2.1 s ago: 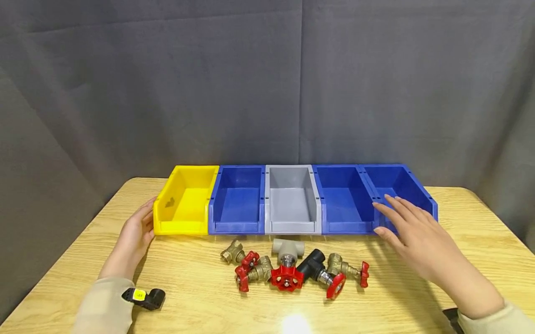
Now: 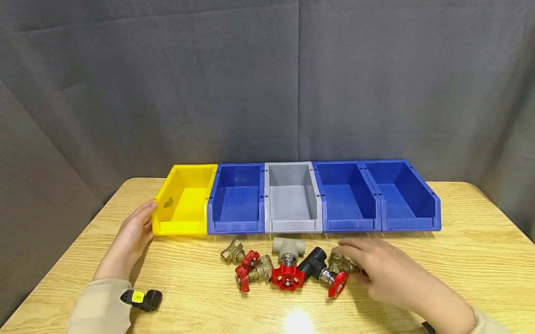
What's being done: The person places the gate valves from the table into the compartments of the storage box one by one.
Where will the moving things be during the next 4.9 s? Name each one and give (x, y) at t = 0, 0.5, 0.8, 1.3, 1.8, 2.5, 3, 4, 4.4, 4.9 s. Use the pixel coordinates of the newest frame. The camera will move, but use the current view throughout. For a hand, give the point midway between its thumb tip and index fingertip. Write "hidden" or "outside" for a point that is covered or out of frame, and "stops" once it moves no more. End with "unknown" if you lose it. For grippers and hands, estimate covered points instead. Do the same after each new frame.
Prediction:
brass gate valve with red handle: (345, 264) (345, 264) (342, 266) (343, 267) (349, 269) (361, 262) (379, 257) (414, 226) (413, 214) (408, 203)
right hand: (341, 257) (336, 261) (336, 261) (335, 266) (339, 267) (350, 260) (369, 251) (401, 225) (402, 214) (399, 204)

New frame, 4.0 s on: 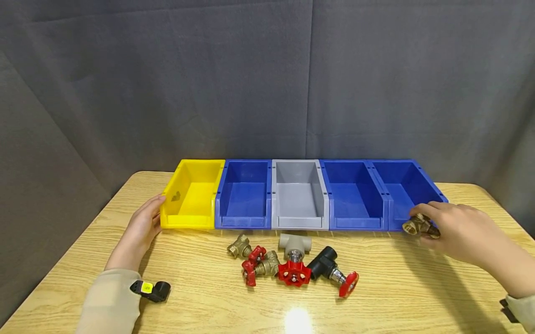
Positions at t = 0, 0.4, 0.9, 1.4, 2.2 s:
brass gate valve with red handle: (421, 226) (421, 215) (416, 203) (408, 198) (398, 194)
right hand: (408, 225) (409, 214) (406, 204) (396, 200) (391, 201)

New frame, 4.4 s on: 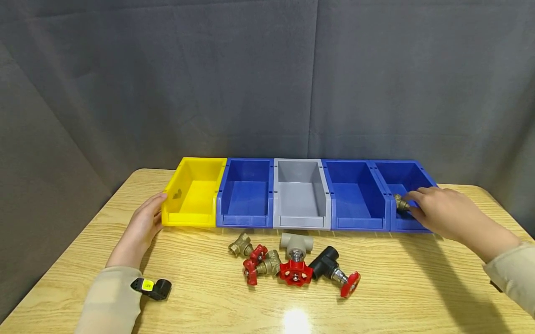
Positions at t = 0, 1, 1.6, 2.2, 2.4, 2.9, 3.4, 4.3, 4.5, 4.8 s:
black valve with red handwheel: (334, 271) (334, 271) (334, 271) (334, 271) (334, 271) (334, 271) (320, 269) stops
right hand: (400, 204) (388, 220) (363, 235) (340, 249) (330, 251) (319, 265) stops

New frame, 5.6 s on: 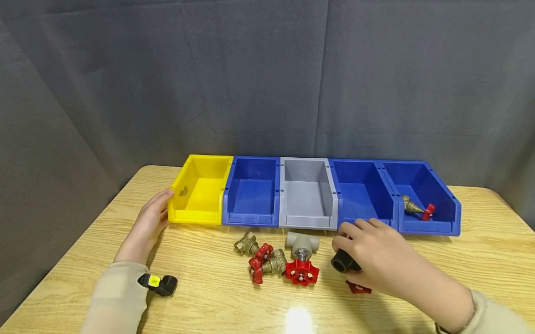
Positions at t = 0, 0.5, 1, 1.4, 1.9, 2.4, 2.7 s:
black valve with red handwheel: (346, 265) (357, 251) (362, 228) (365, 212) (364, 202) (361, 195) (359, 193)
right hand: (337, 257) (345, 243) (354, 221) (358, 206) (355, 198) (353, 192) (352, 190)

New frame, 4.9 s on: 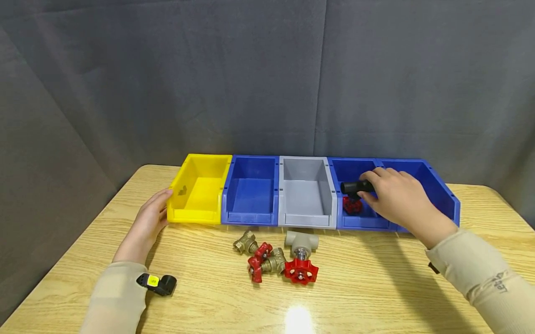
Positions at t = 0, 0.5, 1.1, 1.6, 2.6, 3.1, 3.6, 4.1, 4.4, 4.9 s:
left hand: (179, 186) (179, 187) (179, 187) (179, 186) (179, 186) (179, 186) (179, 186) (179, 186) (177, 183) (173, 170)
right hand: (356, 188) (365, 190) (389, 189) (414, 183) (449, 187) (450, 193) (442, 195) stops

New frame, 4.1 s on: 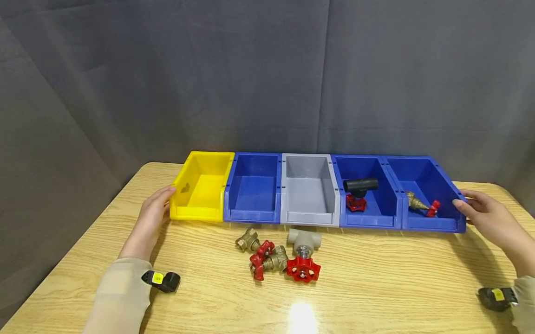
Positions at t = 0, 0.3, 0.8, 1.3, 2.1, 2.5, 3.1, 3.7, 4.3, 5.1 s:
left hand: (181, 184) (179, 181) (175, 168) (194, 159) (240, 186) (266, 212) (289, 237) (303, 251) (318, 252) (315, 252)

